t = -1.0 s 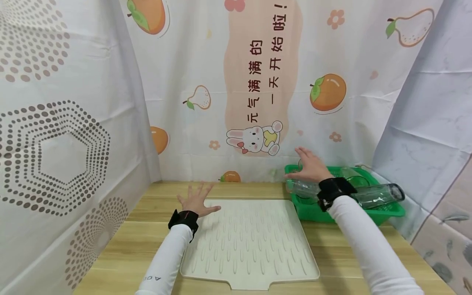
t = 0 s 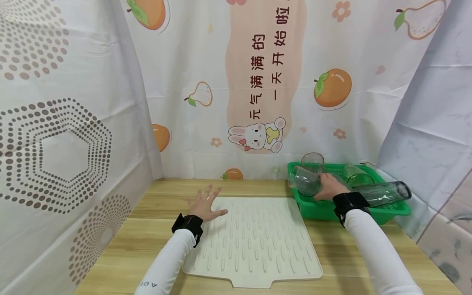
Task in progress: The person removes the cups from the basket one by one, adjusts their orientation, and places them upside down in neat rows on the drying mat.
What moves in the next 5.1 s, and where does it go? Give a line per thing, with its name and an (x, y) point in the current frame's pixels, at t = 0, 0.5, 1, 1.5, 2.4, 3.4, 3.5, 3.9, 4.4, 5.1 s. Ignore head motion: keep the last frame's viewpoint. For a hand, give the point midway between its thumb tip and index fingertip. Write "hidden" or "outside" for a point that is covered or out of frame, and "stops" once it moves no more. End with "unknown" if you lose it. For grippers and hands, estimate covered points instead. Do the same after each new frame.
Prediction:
translucent pink cup: (308, 181) (301, 180) (301, 174) (284, 163) (246, 175) (245, 184) (244, 185) (242, 176) (216, 177) (206, 193)
left hand: (227, 201) (232, 205) (228, 200) (219, 202) (239, 175) (249, 185) (248, 186) (243, 184) (220, 184) (211, 198)
right hand: (322, 187) (314, 190) (317, 176) (299, 157) (264, 168) (257, 176) (256, 176) (258, 163) (278, 153) (286, 161)

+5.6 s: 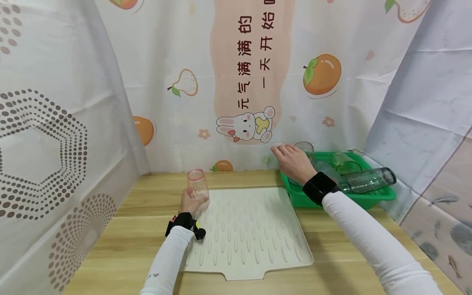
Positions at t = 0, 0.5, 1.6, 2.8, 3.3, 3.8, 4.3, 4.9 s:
translucent pink cup: (305, 149) (305, 149) (305, 149) (298, 151) (300, 151) (314, 132) (271, 144) (233, 179)
left hand: (203, 194) (202, 195) (191, 172) (238, 235) (231, 223) (228, 211) (213, 192) (229, 183)
right hand: (282, 154) (291, 149) (332, 147) (309, 164) (314, 163) (323, 140) (284, 153) (248, 193)

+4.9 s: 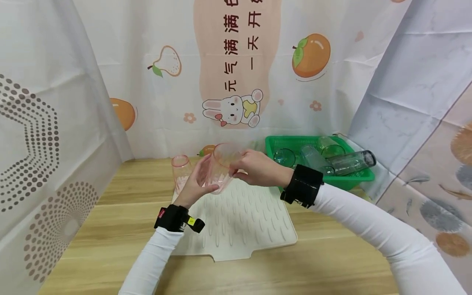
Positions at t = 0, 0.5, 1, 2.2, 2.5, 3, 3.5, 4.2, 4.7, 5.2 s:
translucent pink cup: (222, 166) (221, 173) (215, 171) (236, 186) (238, 188) (243, 193) (258, 183) (248, 174) (234, 186) (232, 188)
left hand: (217, 170) (228, 181) (217, 177) (233, 185) (235, 189) (242, 194) (217, 178) (229, 182) (230, 177) (229, 175)
right hand: (237, 180) (234, 190) (248, 156) (241, 177) (243, 185) (249, 189) (273, 182) (260, 176) (249, 188) (245, 190)

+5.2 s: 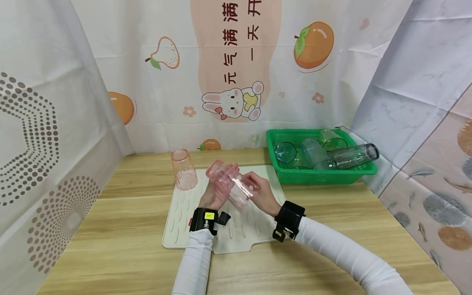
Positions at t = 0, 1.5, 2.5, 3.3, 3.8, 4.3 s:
translucent pink cup: (231, 183) (215, 163) stops
left hand: (228, 169) (221, 149) (222, 154) (220, 149) (217, 138) (229, 152)
right hand: (245, 185) (263, 192) (263, 193) (268, 188) (283, 166) (294, 145)

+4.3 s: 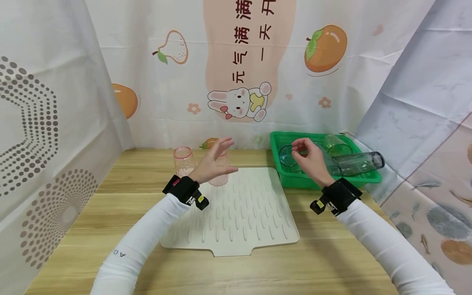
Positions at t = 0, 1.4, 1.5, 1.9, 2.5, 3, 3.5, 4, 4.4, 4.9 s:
translucent blue cup: (288, 155) (288, 155) (288, 155) (288, 155) (292, 150) (294, 145) (281, 142) (264, 152) (247, 163) (233, 175)
left hand: (237, 154) (242, 190) (241, 192) (240, 197) (240, 202) (240, 205) (238, 200) (239, 186) (236, 179) (224, 173)
right hand: (299, 149) (292, 143) (292, 145) (292, 146) (297, 143) (302, 134) (295, 130) (274, 140) (258, 150) (244, 164)

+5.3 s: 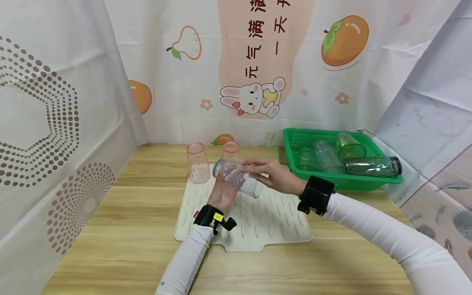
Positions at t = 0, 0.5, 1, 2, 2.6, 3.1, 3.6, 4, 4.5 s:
translucent blue cup: (238, 178) (237, 179) (243, 177) (261, 160) (265, 162) stops
left hand: (231, 168) (232, 169) (237, 167) (266, 152) (271, 152) (270, 153) (271, 156) (263, 165) (258, 189)
right hand: (251, 175) (252, 179) (273, 171) (304, 172) (304, 179) (308, 181) (312, 181) (330, 167) (342, 146)

